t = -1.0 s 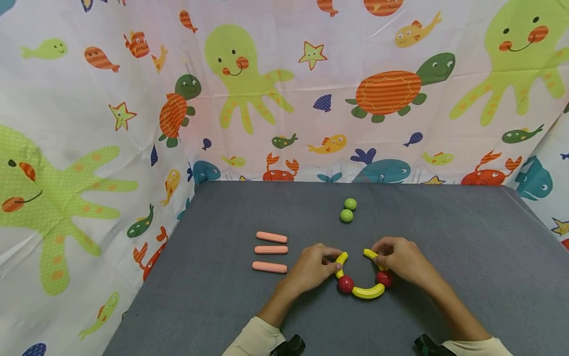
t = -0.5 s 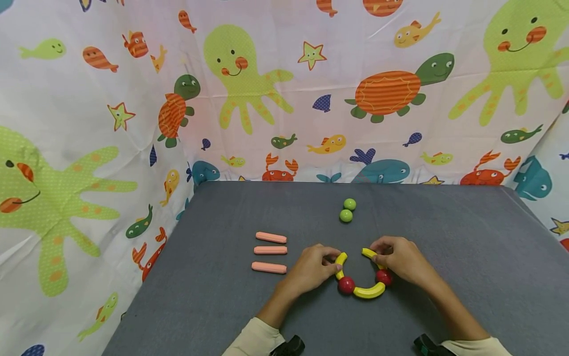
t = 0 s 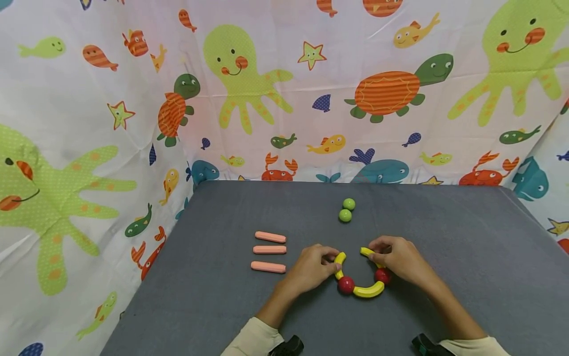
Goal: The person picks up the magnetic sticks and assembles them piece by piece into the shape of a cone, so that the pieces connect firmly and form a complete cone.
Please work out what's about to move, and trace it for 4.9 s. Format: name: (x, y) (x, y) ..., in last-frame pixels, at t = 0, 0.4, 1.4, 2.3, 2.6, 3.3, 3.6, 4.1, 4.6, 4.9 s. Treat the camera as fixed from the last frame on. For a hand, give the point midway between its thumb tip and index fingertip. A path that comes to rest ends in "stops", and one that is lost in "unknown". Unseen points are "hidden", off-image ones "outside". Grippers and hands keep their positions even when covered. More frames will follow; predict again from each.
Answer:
green magnetic ball: (345, 216) (345, 216) (345, 214) (345, 215) (342, 215) (342, 230) (345, 239) (350, 245) stops
left hand: (342, 259) (338, 244) (347, 211) (347, 213) (346, 213) (347, 229) (350, 237) (355, 245) stops

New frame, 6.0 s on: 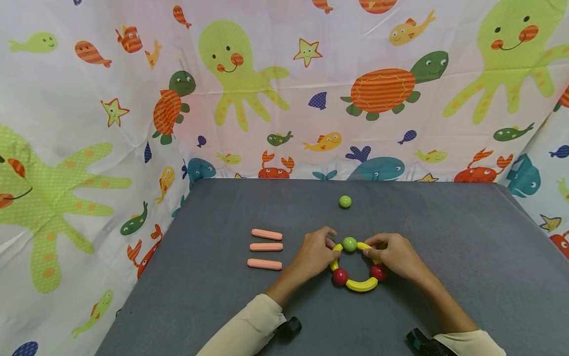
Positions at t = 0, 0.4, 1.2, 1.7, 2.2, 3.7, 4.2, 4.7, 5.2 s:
green magnetic ball: (349, 244) (351, 243) (354, 246) (362, 247) (368, 246) (376, 250) (375, 254) stops
pink straight magnetic stick: (265, 264) (265, 264) (265, 264) (265, 264) (266, 266) (294, 240) (310, 231) (331, 221) (344, 219)
red magnetic ball: (340, 277) (341, 276) (340, 277) (340, 272) (341, 265) (342, 236) stops
red magnetic ball: (378, 272) (378, 272) (378, 277) (381, 283) (380, 283) (349, 270) (344, 269) stops
yellow curved magnetic stick: (335, 257) (336, 256) (338, 256) (344, 254) (349, 248) (360, 236) stops
yellow curved magnetic stick: (362, 286) (362, 285) (362, 288) (359, 288) (356, 283) (336, 253) stops
yellow curved magnetic stick: (367, 248) (367, 248) (370, 251) (383, 268) (386, 267) (370, 269) (365, 272) stops
left hand: (341, 243) (343, 243) (312, 244) (282, 249) (269, 256) (299, 245) (315, 237) (334, 226) (346, 224)

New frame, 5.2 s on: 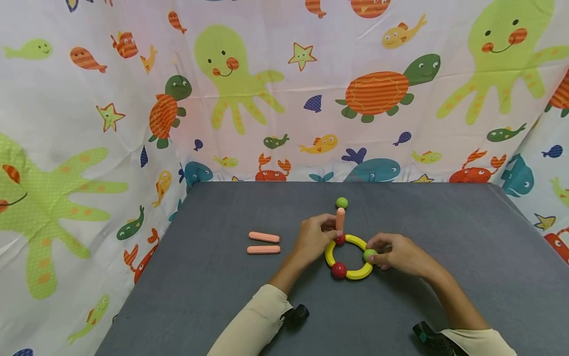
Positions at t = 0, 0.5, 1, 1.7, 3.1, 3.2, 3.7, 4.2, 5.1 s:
green magnetic ball: (370, 256) (370, 256) (369, 256) (371, 255) (381, 252) (381, 253) (378, 256) (372, 261) (360, 265)
pink straight magnetic stick: (340, 221) (341, 223) (341, 223) (344, 221) (358, 213) (358, 213) (360, 214) (361, 216) (362, 219)
pink straight magnetic stick: (263, 249) (263, 249) (263, 249) (263, 249) (268, 255) (269, 251) (271, 240) (284, 239) (316, 230)
red magnetic ball: (340, 239) (340, 239) (340, 239) (341, 236) (355, 229) (355, 229) (356, 230) (357, 231) (358, 234)
red magnetic ball: (339, 271) (339, 271) (339, 271) (340, 267) (345, 256) (345, 256) (340, 255) (335, 250) (328, 244)
yellow curved magnetic stick: (357, 240) (357, 240) (357, 240) (358, 238) (371, 235) (371, 235) (370, 237) (369, 240) (366, 244)
yellow curved magnetic stick: (329, 254) (329, 254) (329, 254) (331, 250) (341, 238) (341, 238) (339, 237) (339, 234) (340, 232)
yellow curved magnetic stick: (360, 273) (360, 273) (360, 273) (361, 271) (366, 264) (365, 264) (360, 266) (351, 265) (339, 262)
left hand: (343, 225) (343, 229) (324, 233) (282, 236) (273, 247) (274, 245) (279, 241) (291, 239) (321, 233)
right hand: (367, 253) (367, 253) (365, 253) (366, 252) (378, 252) (379, 253) (378, 255) (371, 259) (363, 263)

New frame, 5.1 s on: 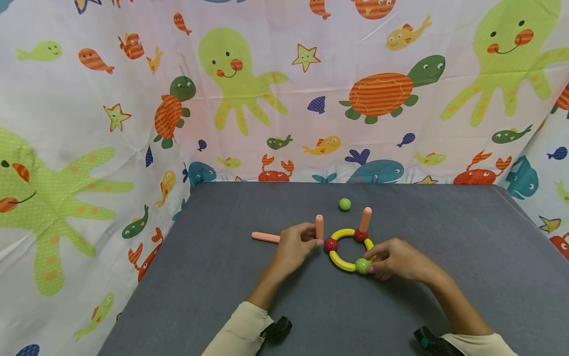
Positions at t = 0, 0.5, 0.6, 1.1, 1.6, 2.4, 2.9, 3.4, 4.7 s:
green magnetic ball: (363, 266) (361, 266) (361, 267) (360, 266) (361, 268) (355, 272) (342, 267) (331, 257) (329, 255)
pink straight magnetic stick: (365, 220) (366, 220) (366, 220) (366, 220) (368, 222) (374, 231) (380, 243) (372, 251) (371, 251)
pink straight magnetic stick: (319, 228) (331, 227) (333, 228) (333, 229) (334, 229) (338, 227) (349, 221) (355, 221) (356, 220)
red magnetic ball: (361, 235) (361, 236) (361, 236) (361, 236) (362, 236) (370, 245) (374, 257) (368, 266) (367, 266)
red magnetic ball: (331, 245) (332, 245) (332, 245) (331, 247) (332, 244) (336, 243) (346, 237) (353, 236) (351, 235)
yellow curved magnetic stick: (369, 245) (369, 246) (369, 246) (368, 245) (372, 255) (372, 265) (362, 273) (347, 272) (346, 271)
yellow curved magnetic stick: (343, 232) (345, 232) (345, 232) (345, 232) (347, 233) (353, 237) (363, 240) stops
yellow curved magnetic stick: (341, 263) (340, 263) (340, 263) (340, 263) (340, 263) (337, 262) (334, 253) hidden (335, 238)
left hand: (324, 234) (335, 231) (336, 232) (335, 238) (337, 241) (341, 238) (347, 233) (354, 231) (271, 224)
right hand: (366, 264) (364, 265) (364, 265) (365, 254) (359, 236) (366, 245) (373, 256) (368, 265) (366, 265)

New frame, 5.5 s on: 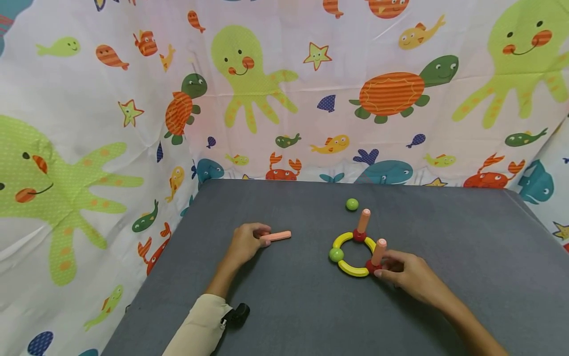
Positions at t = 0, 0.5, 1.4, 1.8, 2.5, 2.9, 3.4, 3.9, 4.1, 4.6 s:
pink straight magnetic stick: (276, 236) (282, 228) (331, 232) (339, 237) stops
left hand: (274, 234) (282, 231) (334, 241) (343, 244) stops
right hand: (375, 264) (375, 264) (375, 265) (375, 266) (381, 253) (379, 227) (361, 212) (353, 204) stops

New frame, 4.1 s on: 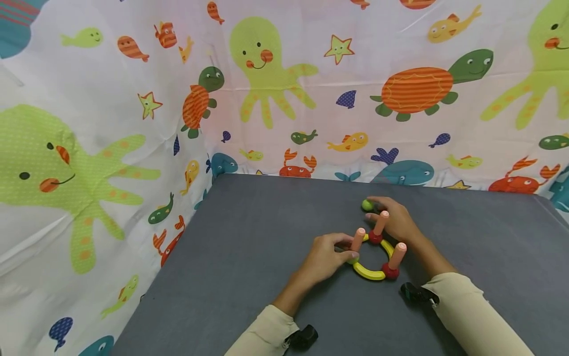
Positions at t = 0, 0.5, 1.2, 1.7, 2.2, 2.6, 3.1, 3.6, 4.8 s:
green magnetic ball: (367, 206) (369, 211) (390, 213) (393, 207) (386, 211) (377, 218) (371, 223) stops
pink straight magnetic stick: (397, 256) (397, 256) (397, 256) (397, 256) (397, 256) (397, 256) (397, 256) (397, 256) (385, 240)
pink straight magnetic stick: (380, 222) (380, 222) (380, 222) (380, 222) (379, 227) (374, 229) (373, 233) (372, 233) hidden
yellow curved magnetic stick: (388, 247) (388, 247) (388, 247) (388, 247) (388, 247) (388, 247) (388, 247) (388, 247) (376, 239)
left hand: (360, 247) (360, 247) (365, 239) stops
right hand: (368, 206) (369, 209) (389, 210) (393, 206) (387, 211) (378, 218) (372, 223) (393, 230) (383, 238)

